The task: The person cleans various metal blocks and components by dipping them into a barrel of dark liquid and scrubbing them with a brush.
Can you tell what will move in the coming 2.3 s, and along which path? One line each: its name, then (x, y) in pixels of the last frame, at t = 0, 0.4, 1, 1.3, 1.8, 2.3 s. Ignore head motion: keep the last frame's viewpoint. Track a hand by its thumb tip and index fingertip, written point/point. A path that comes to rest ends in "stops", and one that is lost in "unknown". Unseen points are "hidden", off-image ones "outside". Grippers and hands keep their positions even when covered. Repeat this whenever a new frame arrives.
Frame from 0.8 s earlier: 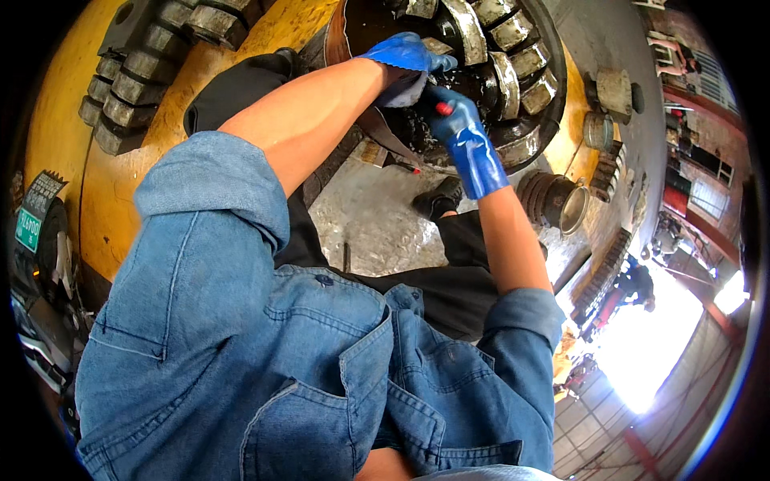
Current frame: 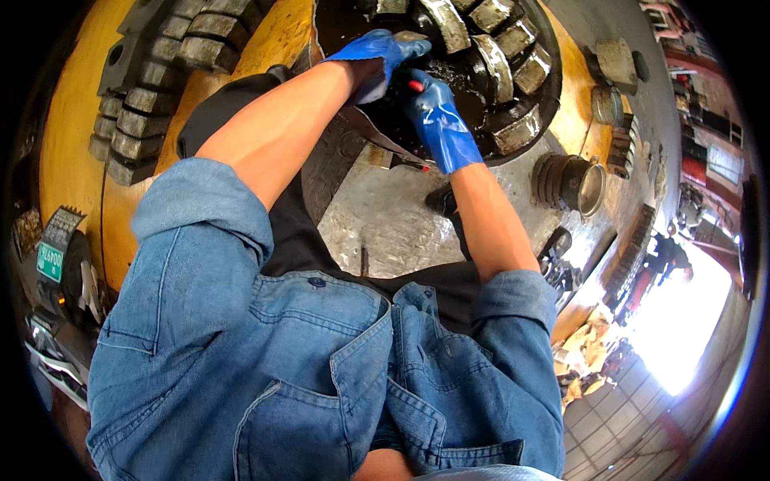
red-handled scrub brush: (415, 84) (436, 100) (418, 97) (426, 74) (376, 83) (421, 60)
dark oily curved metal block: (410, 46) (392, 65) (385, 63) (382, 64) (381, 58) (378, 54)
left hand: (387, 63)/(411, 43) (405, 38)/(406, 41) (407, 42)/(401, 45) (403, 42)/(394, 48) (400, 38)/(389, 46) (380, 28)/(371, 43)
right hand: (393, 88)/(397, 72) (421, 72)/(411, 69) (408, 70)/(397, 65) (411, 59)/(395, 58) (378, 87)/(372, 72) (390, 57)/(398, 66)

